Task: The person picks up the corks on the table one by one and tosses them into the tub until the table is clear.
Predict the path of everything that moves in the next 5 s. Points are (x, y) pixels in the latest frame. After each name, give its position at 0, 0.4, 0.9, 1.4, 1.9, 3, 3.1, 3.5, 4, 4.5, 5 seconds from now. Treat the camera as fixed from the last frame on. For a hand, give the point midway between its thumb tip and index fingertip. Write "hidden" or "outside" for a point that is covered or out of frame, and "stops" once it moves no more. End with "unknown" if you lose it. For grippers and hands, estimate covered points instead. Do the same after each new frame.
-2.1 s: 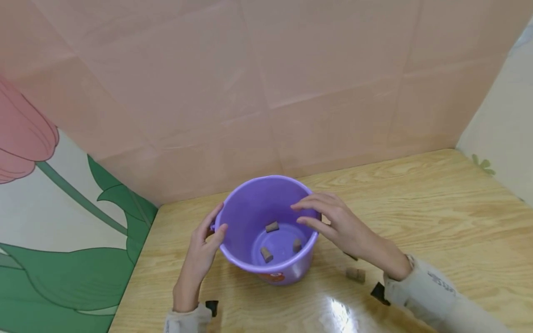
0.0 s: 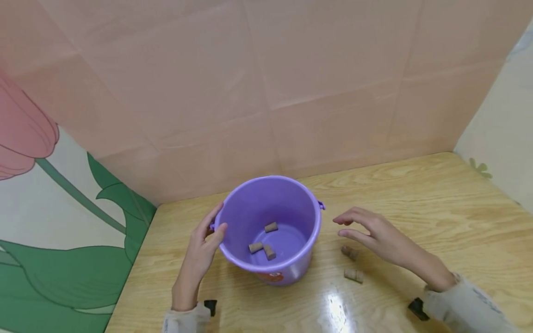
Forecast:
tan cork: (350, 253) (350, 253) (350, 253) (350, 252) (348, 251) (335, 219) (333, 217) (332, 203) (322, 198) (305, 204) (296, 211)
right hand: (349, 228) (356, 238) (362, 251) (363, 258) (362, 255) (351, 221) (349, 219) (347, 208) (338, 204) (321, 212) (313, 218)

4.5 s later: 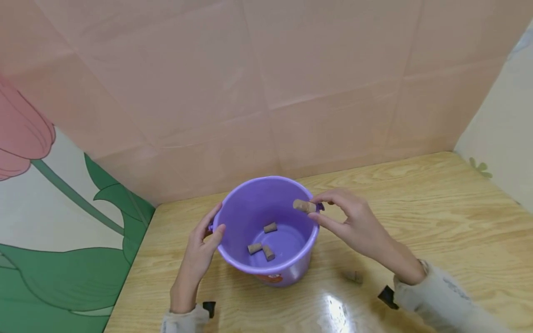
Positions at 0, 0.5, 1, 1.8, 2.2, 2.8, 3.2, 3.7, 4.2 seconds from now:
tan cork: (304, 206) (295, 214) (291, 217) (280, 256) stops
right hand: (320, 213) (313, 219) (309, 221) (308, 222) (308, 221) (309, 221) (310, 217) (331, 208) (347, 218)

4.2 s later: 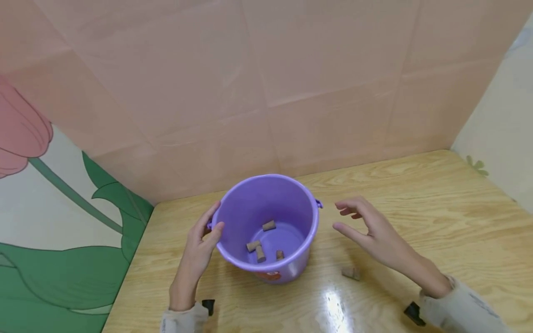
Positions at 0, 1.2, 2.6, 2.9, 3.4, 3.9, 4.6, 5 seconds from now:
tan cork: (351, 273) (351, 273) (351, 276) (349, 271) (342, 241) (338, 218) (326, 206) (314, 204)
right hand: (346, 215) (362, 260) (369, 281) (366, 274) (358, 247) (355, 226) (342, 217) (331, 214)

